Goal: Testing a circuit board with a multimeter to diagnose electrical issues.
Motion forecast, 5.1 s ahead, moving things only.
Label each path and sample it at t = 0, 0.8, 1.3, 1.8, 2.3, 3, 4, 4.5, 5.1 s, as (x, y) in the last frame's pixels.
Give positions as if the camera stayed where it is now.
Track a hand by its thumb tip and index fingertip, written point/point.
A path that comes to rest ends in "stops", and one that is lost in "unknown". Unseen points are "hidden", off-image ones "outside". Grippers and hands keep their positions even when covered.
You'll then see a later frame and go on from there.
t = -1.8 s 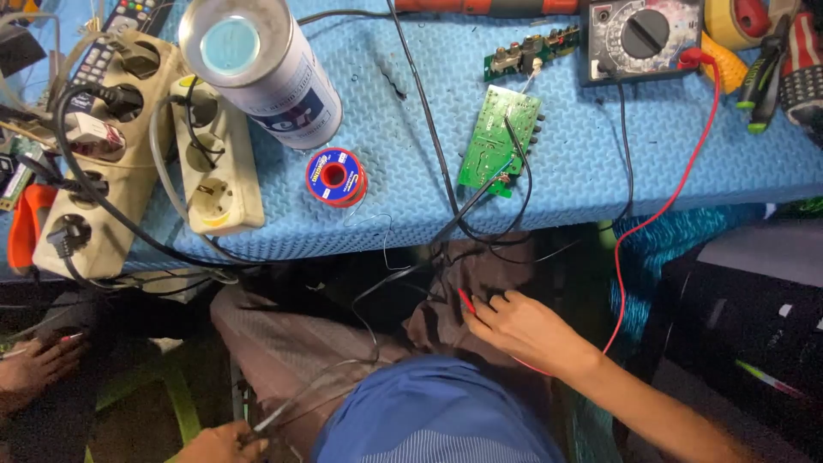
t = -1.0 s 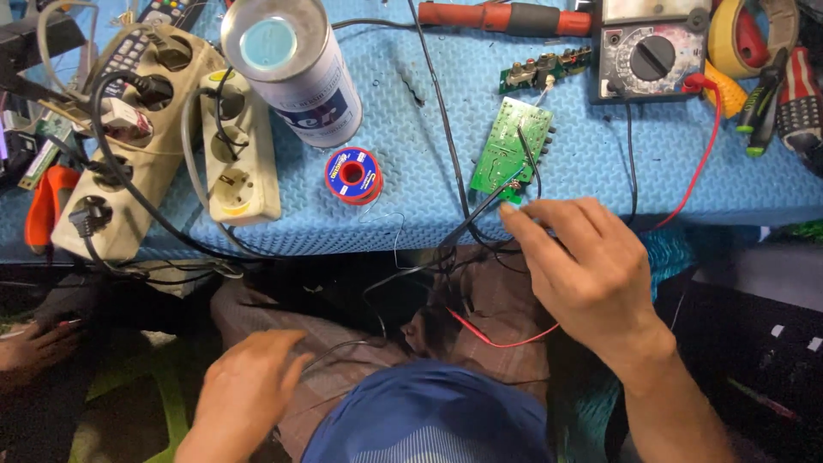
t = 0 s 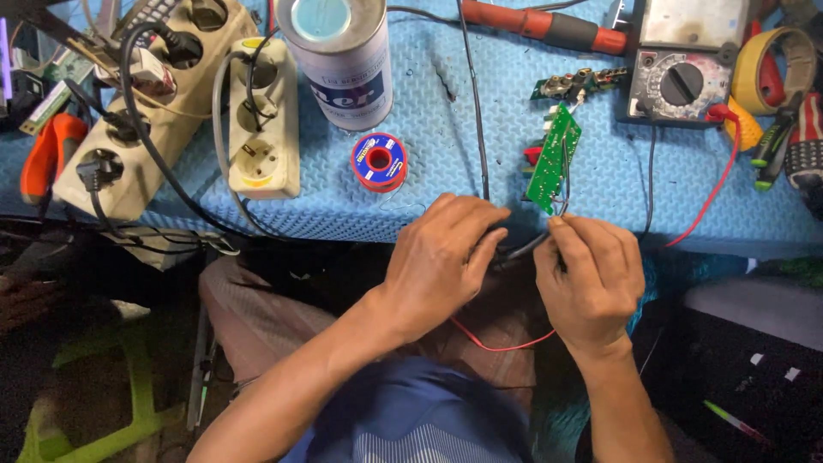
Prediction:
large green circuit board with black cable: (553, 159) (586, 164) (607, 162) (613, 160) (621, 160) (619, 161) (616, 162) (610, 163) (599, 163)
left hand: (505, 228)/(508, 214) (534, 209)/(553, 170) (531, 215)/(589, 170) (533, 199)/(566, 160) (513, 205)/(544, 183) (508, 209)/(536, 200) (505, 215)/(531, 210) (509, 210)/(534, 207) (525, 206)/(543, 205)
right hand: (568, 223)/(553, 219) (609, 224)/(613, 230) (628, 218)/(642, 208) (626, 217)/(637, 197) (624, 214)/(642, 192) stops

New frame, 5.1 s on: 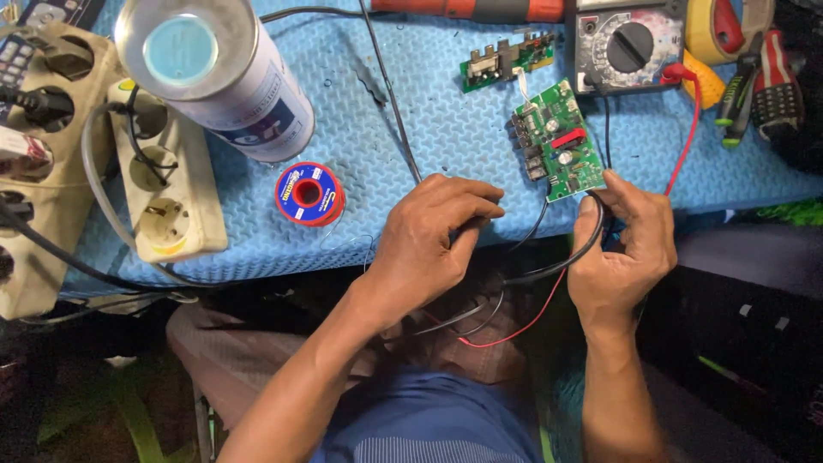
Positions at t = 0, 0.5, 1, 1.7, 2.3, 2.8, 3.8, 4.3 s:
narrow circuit board with RCA jacks: (508, 62) (508, 62) (540, 51) (515, 63) (515, 63) (525, 59) (502, 35) (520, 22)
left hand: (480, 217)/(497, 215) (485, 217)/(499, 217) (538, 53)/(556, 12) (415, 99)/(458, 70) (438, 134)/(475, 83) (520, 51)/(531, 15) (528, 19)/outside (510, 28)/(533, 5)

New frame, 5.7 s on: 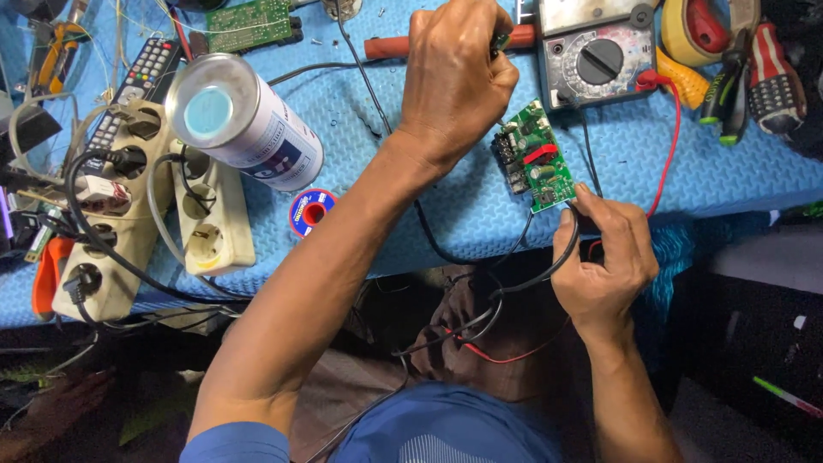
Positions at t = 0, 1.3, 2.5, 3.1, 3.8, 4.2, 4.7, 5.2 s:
narrow circuit board with RCA jacks: (494, 51) (503, 61) (465, 88) stops
left hand: (479, 66)/(499, 43) (490, 72)/(498, 42) (486, 177)/(485, 111) (494, 184)/(496, 107) (492, 188)/(506, 109) (497, 189)/(507, 112) (529, 215)/(523, 123) (525, 206)/(516, 117)
right hand: (572, 209)/(581, 190) (566, 210)/(579, 196) (551, 201)/(561, 187) (552, 201)/(561, 187) (556, 200)/(561, 188) (552, 202)/(557, 192) stops

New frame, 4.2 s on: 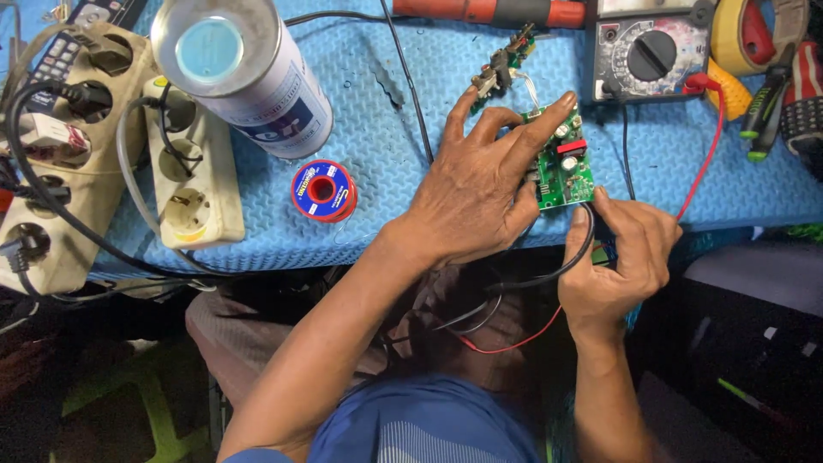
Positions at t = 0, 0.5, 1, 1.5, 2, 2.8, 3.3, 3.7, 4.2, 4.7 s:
left hand: (527, 186)/(564, 103) (553, 216)/(574, 116) (554, 206)/(571, 110) (552, 210)/(559, 99) (555, 213)/(552, 96) (552, 211)/(555, 98) stops

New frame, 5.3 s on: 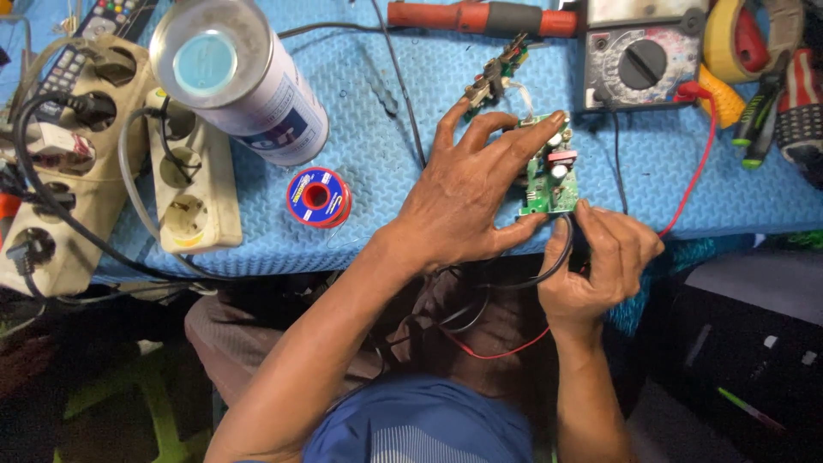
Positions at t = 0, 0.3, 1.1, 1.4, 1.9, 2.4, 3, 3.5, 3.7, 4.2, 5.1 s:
large green circuit board with black cable: (548, 165) (546, 165) (541, 162) (524, 157) (496, 166) (491, 166) (487, 167) (487, 167) (489, 166) (494, 174) (496, 174)
left hand: (542, 220)/(557, 117) (537, 218)/(577, 152) (532, 217)/(560, 139) (525, 213)/(536, 139) (476, 209)/(473, 156) (482, 216)/(467, 156) (479, 213)/(461, 154) (477, 210)/(460, 153) (478, 210)/(460, 153) (480, 212)/(465, 156) (482, 211)/(462, 159)
right hand: (567, 218)/(578, 207) (560, 219)/(574, 207) (557, 213)/(565, 206) (553, 211)/(537, 209) (513, 226)/(500, 233) (524, 228)/(498, 235) (516, 236)/(491, 237) (552, 180)/(533, 176) (546, 177)/(528, 173) (525, 181)/(523, 172) (522, 180)/(520, 172)

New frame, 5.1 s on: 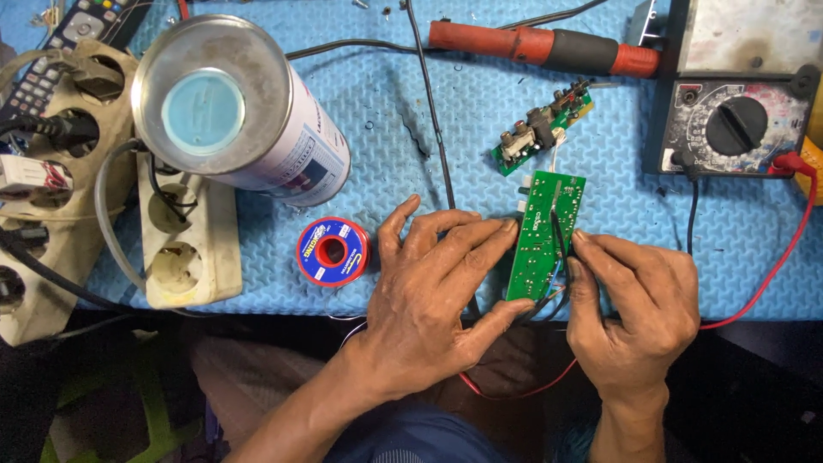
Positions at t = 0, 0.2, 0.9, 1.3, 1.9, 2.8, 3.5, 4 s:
red multimeter probe: (469, 383) (469, 383) (469, 383) (469, 383) (469, 383) hidden (472, 413) (818, 269)
left hand: (533, 298)/(515, 234) (535, 300)/(517, 233) (535, 302)/(511, 223) outside outside unknown
right hand: (577, 251)/(576, 242) (578, 250)/(577, 241) (584, 253)/(586, 238) (587, 249)/(595, 233) (593, 260)/(587, 246) (444, 418)/(442, 406) (483, 432)/(467, 412) (772, 269)/(806, 263)

